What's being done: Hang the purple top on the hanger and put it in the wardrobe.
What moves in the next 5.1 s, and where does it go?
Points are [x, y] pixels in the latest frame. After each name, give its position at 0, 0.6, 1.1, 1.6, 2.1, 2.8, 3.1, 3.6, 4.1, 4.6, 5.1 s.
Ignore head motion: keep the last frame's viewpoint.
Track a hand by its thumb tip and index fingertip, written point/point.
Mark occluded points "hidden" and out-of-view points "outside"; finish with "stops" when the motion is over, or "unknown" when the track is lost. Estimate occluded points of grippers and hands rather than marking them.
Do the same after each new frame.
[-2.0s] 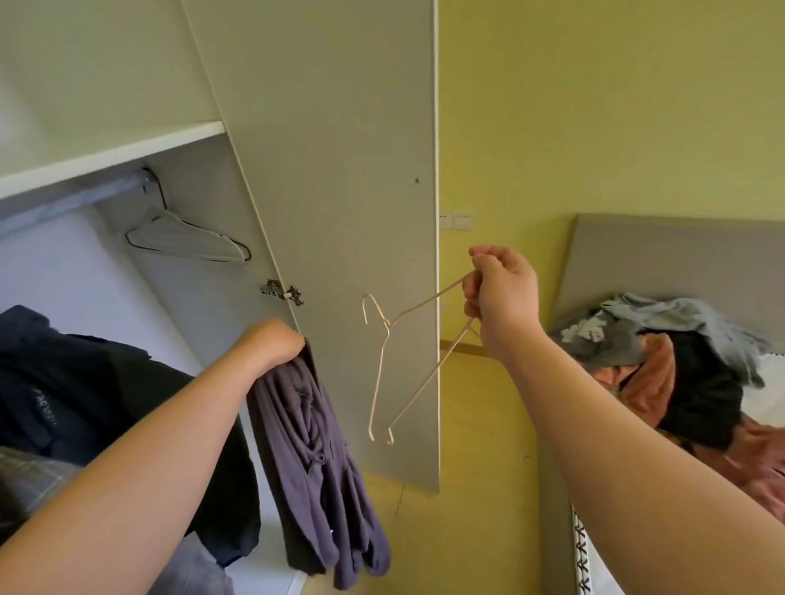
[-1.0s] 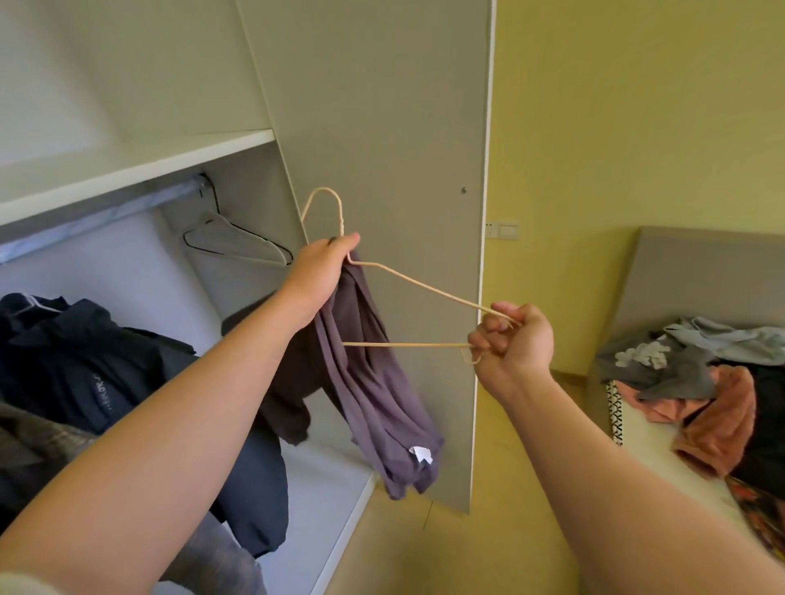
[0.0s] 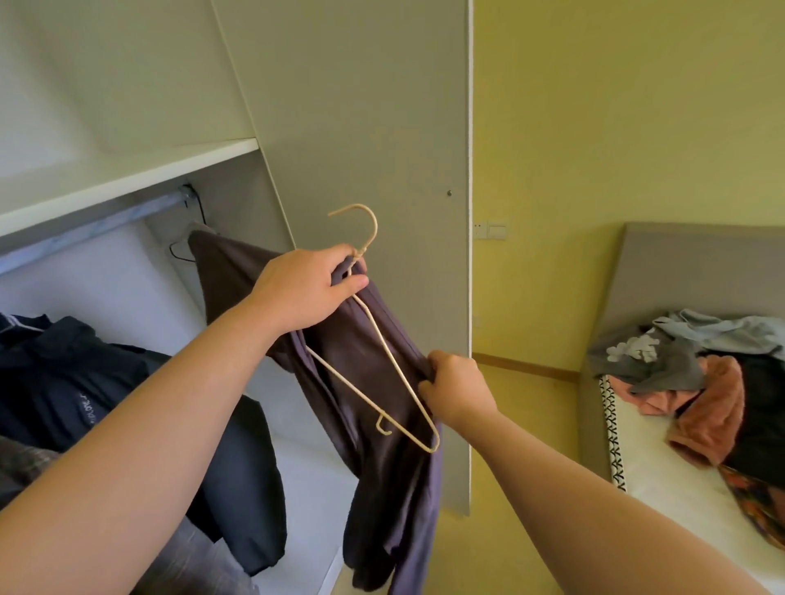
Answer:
purple cardigan top: [362, 399] [374, 401] [403, 422] [417, 448] [415, 438] [409, 409] [412, 435] [419, 401] [438, 398] [428, 390] [424, 421]
peach wire hanger: [343, 331] [344, 332] [358, 344] [408, 389] [383, 378] [371, 358] [369, 361] [389, 342] [406, 326] [396, 332] [379, 333]
left hand: [365, 272]/[355, 272] [365, 297]/[347, 286] [379, 305]/[366, 291] [429, 352]/[419, 351] [392, 339]/[377, 343] [373, 304]/[363, 323] [371, 306]/[366, 326] [396, 304]/[387, 305] [347, 364]/[347, 359] [402, 307]/[391, 306] [391, 275]/[386, 304]
right hand: [428, 383]/[433, 382] [458, 346]/[455, 344] [495, 352]/[495, 367] [404, 309]/[434, 350] [485, 388]/[474, 386] [458, 307]/[453, 327] [430, 409]/[405, 400] [446, 327]/[459, 340] [476, 297]/[482, 309] [459, 309]/[468, 322] [491, 315]/[503, 333]

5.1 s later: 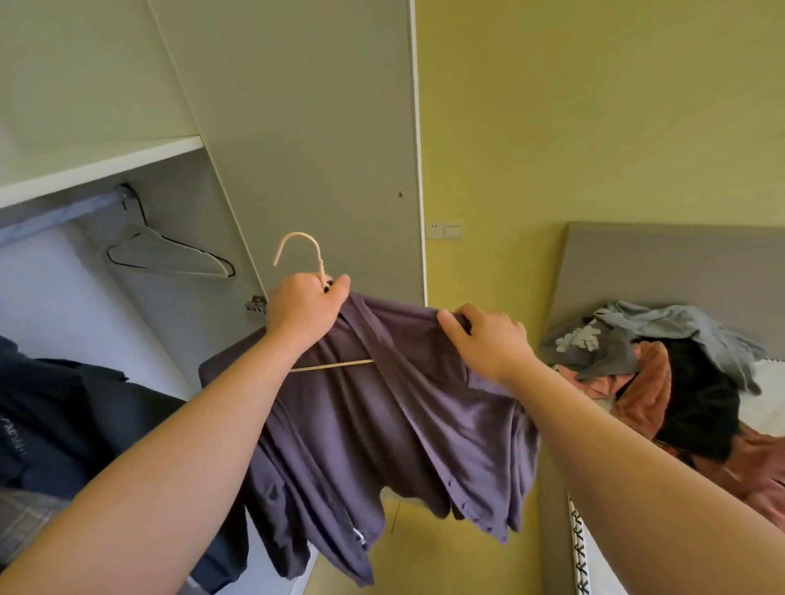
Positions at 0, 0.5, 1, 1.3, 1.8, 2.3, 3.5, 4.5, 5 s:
purple cardigan top: [380, 417] [362, 420] [376, 428] [393, 439] [379, 430] [364, 424] [241, 366] [168, 302] [161, 298]
peach wire hanger: [334, 334] [327, 336] [356, 354] [364, 341] [349, 340] [329, 361] [220, 316] [121, 257] [131, 264]
left hand: [344, 275]/[340, 304] [332, 282]/[310, 314] [393, 308]/[357, 328] [307, 332]/[310, 317] [259, 321]/[260, 322] [306, 336]/[306, 323] [203, 322]/[186, 310] [119, 306]/[117, 310] unknown
right hand: [442, 311]/[454, 328] [473, 333]/[468, 335] [400, 334]/[413, 347] [412, 321]/[420, 331] [397, 320]/[405, 334] [368, 332]/[370, 341] [236, 294]/[243, 304] [143, 231]/[145, 234] [150, 241]/[152, 243]

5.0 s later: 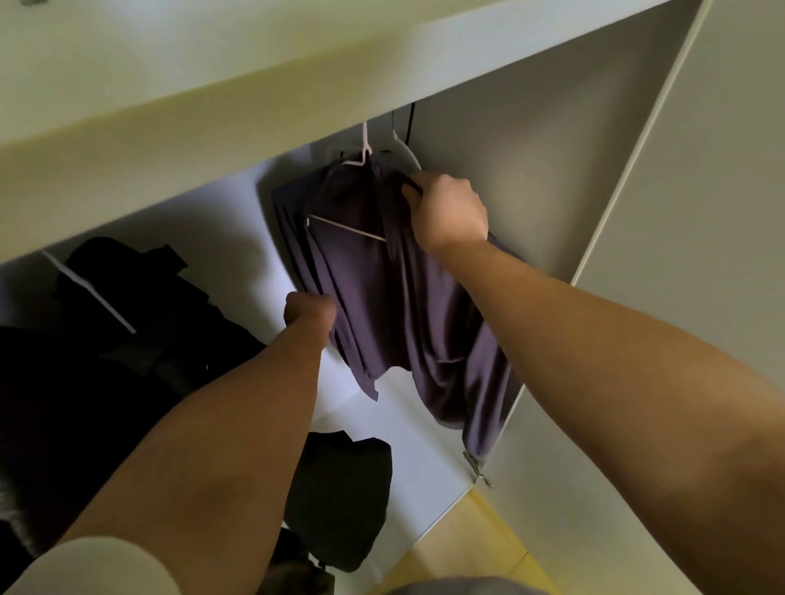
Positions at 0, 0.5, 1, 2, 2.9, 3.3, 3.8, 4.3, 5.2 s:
purple cardigan top: [392, 282] [377, 277] [401, 273] [422, 297] [409, 316] [400, 319] [406, 325] [395, 333] [396, 335]
right hand: [410, 184]/[409, 183] [410, 219]/[413, 193] [401, 329]/[397, 311] [413, 328]/[429, 317] [411, 341]/[413, 344] [393, 363]/[390, 357] [390, 378]/[391, 368] [375, 376]/[377, 375] [372, 375]/[369, 370]

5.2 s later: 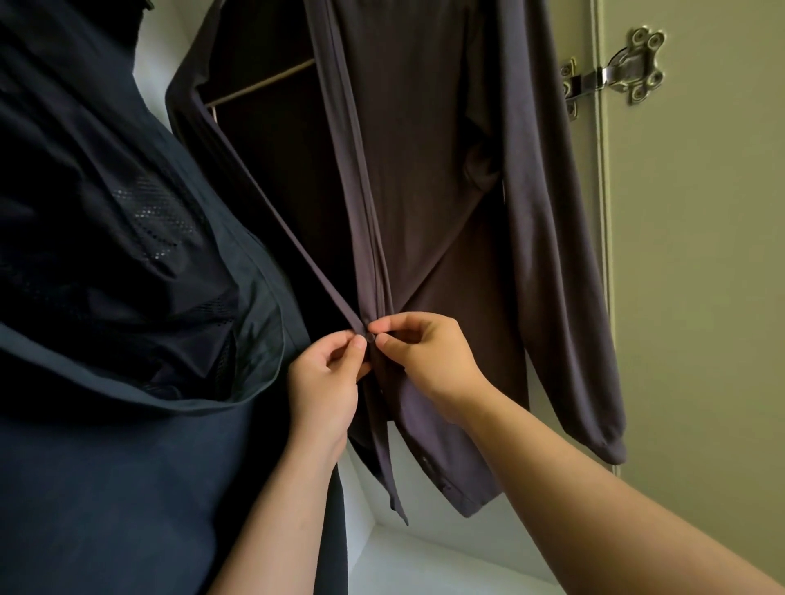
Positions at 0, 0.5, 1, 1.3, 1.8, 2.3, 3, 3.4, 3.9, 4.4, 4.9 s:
purple cardigan top: [392, 227] [390, 223] [388, 221] [380, 223] [375, 238] [377, 227] [375, 233] [375, 229] [386, 230] [383, 237] [391, 235]
left hand: [357, 339]/[359, 330] [358, 343]/[357, 330] [355, 341]/[361, 331] [354, 342]/[365, 332] [337, 346]/[353, 332] [337, 337]/[351, 331] [342, 339]/[354, 329] [352, 345]/[355, 334] [371, 388]/[376, 370] [376, 402]/[381, 373] [360, 392]/[358, 388]
right hand: [379, 335]/[371, 327] [374, 331]/[365, 327] [370, 331]/[363, 335] [356, 331]/[354, 337] [338, 342]/[344, 340] [330, 361]/[337, 330] [350, 337]/[345, 342] [366, 360]/[372, 353] [372, 394]/[378, 377] [380, 389]/[373, 378] [395, 391]/[387, 381]

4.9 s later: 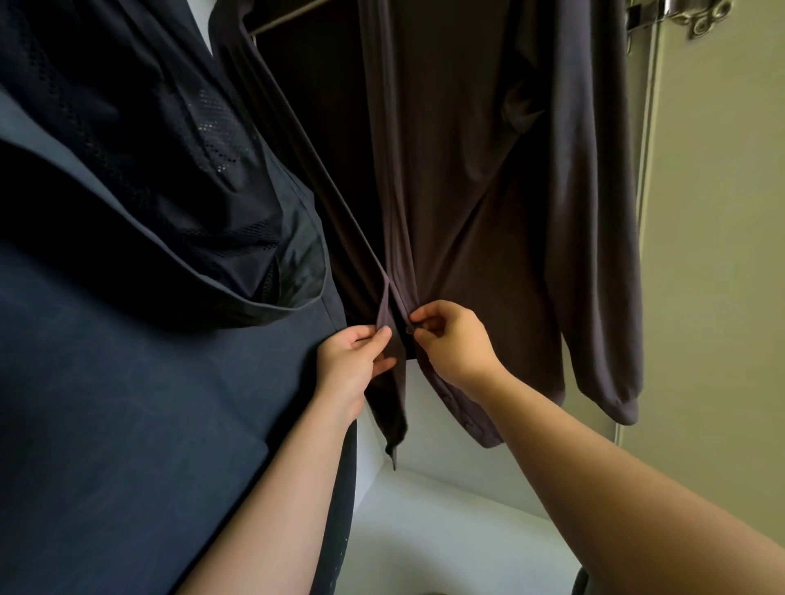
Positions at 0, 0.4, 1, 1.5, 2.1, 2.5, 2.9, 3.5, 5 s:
left hand: [385, 331]/[383, 328] [385, 335]/[386, 325] [384, 335]/[386, 325] [383, 331]/[395, 333] [380, 334]/[393, 330] [382, 331]/[386, 329] [379, 327]/[387, 324] [394, 372]/[403, 373] [376, 361]/[394, 368]
right hand: [419, 331]/[412, 321] [405, 329]/[401, 322] [397, 327]/[396, 326] [408, 325]/[404, 329] [392, 328]/[384, 329] [395, 325]/[397, 328] [404, 345]/[401, 337] [405, 367]/[408, 367] [407, 361]/[405, 377]

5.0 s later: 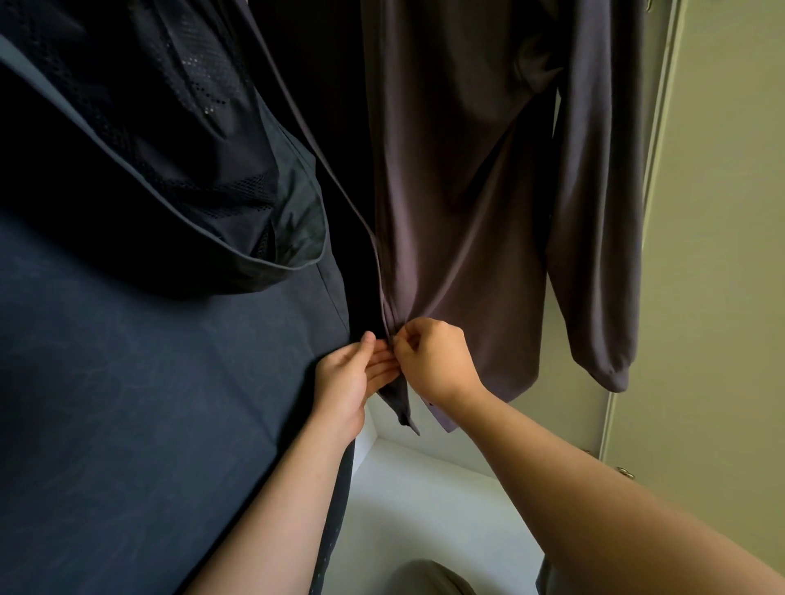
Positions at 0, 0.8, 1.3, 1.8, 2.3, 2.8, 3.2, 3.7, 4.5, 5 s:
purple cardigan top: [429, 153] [425, 155] [426, 152] [426, 153] [423, 157] [430, 161] [435, 165] [431, 165] [439, 168] [442, 167]
left hand: [372, 336]/[390, 343] [388, 341]/[392, 344] [381, 331]/[387, 334] [378, 334]/[387, 339] [380, 337]/[386, 335] [371, 345]/[372, 339] [388, 378]/[393, 365] [388, 376]/[392, 374] [394, 378]/[399, 372] [392, 373]/[402, 378]
right hand: [404, 336]/[401, 352] [390, 345]/[384, 343] [385, 341]/[384, 341] [390, 338]/[384, 347] [396, 339]/[386, 351] [411, 371]/[404, 366] [410, 375]/[409, 373] [425, 367]/[410, 370] [417, 373]/[411, 372] [419, 376]/[413, 374]

